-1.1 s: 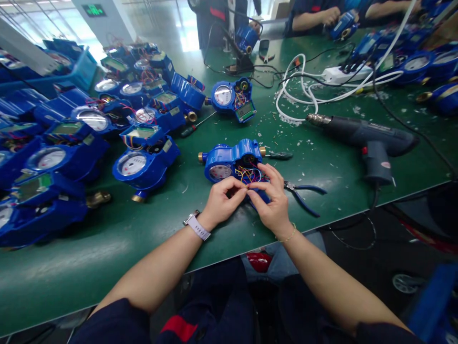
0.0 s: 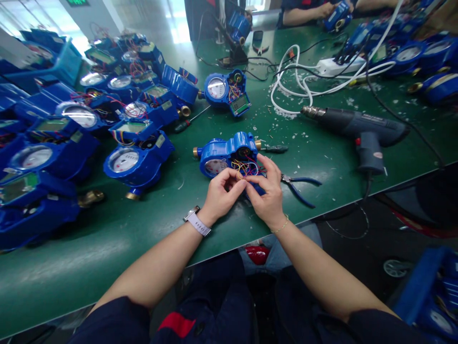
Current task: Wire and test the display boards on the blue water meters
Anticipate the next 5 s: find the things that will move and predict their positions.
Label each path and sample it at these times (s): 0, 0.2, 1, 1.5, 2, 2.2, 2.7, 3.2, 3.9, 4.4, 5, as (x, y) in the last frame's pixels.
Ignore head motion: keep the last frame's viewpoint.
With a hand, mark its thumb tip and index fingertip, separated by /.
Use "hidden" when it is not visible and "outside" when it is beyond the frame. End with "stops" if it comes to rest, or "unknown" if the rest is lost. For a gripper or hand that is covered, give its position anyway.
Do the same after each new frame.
left hand: (247, 179)/(242, 180) (247, 178)/(241, 182) (247, 179)/(242, 176) (253, 179)/(248, 180) (251, 175)/(247, 175) (252, 177)/(247, 178) (243, 171)/(239, 174) (248, 177)/(244, 178) (249, 177)/(246, 178) (252, 177)/(247, 181) (253, 179)/(246, 182)
right hand: (246, 182)/(242, 180) (246, 181)/(243, 181) (256, 180)/(255, 181) (248, 182)/(252, 182) (246, 185)/(242, 179) (245, 184)/(241, 183) (253, 179)/(249, 183) (247, 181)/(243, 181) (249, 181)/(245, 178) (251, 179)/(250, 181) (250, 181)/(249, 182)

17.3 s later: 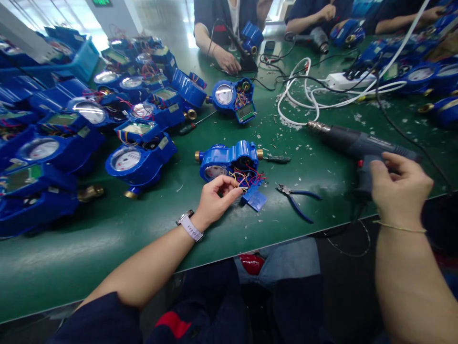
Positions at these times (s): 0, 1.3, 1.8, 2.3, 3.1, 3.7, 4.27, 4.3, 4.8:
right hand: (367, 162)/(383, 152) (253, 186)/(253, 187) (245, 189)/(242, 184) (244, 189)/(245, 191) (244, 189)/(244, 186) (245, 188)/(243, 189) (246, 192)/(244, 188) (245, 192)/(244, 189) (243, 191)/(242, 191)

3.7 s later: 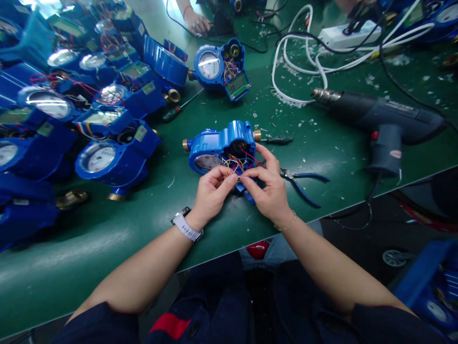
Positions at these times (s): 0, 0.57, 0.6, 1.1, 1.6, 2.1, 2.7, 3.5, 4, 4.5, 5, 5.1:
right hand: (242, 177)/(240, 179) (244, 182)/(241, 177) (242, 182)/(241, 178) (241, 181)/(239, 181) (242, 181)/(238, 182) (244, 180)/(239, 181) (241, 182)/(241, 182) (243, 179)/(242, 180) (236, 186)/(235, 182) (240, 185)/(239, 183) (247, 181)/(246, 183) (248, 180)/(247, 183)

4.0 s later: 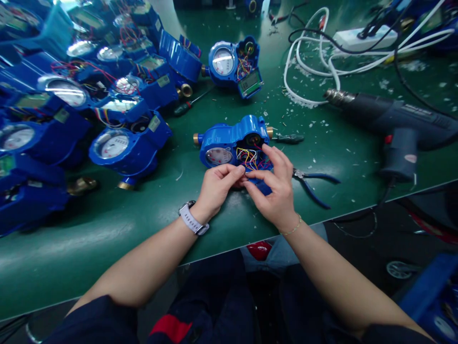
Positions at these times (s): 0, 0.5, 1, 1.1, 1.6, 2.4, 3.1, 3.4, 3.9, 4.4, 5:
left hand: (249, 166)/(244, 177) (254, 171)/(247, 180) (253, 170)/(246, 179) (252, 169)/(247, 177) (249, 168)/(247, 175) (253, 179)/(251, 180) (255, 173)/(251, 175) (253, 170)/(249, 173) (251, 169)/(246, 171) (254, 172)/(248, 174) (255, 172)/(249, 174)
right hand: (247, 181)/(246, 176) (251, 180)/(250, 178) (258, 176)/(257, 178) (260, 174)/(258, 178) (258, 175)/(258, 178) (256, 178)/(256, 179) (255, 180)/(253, 182) (262, 176)/(260, 178) (253, 180)/(254, 176) (254, 180)/(254, 182) (257, 180)/(257, 181)

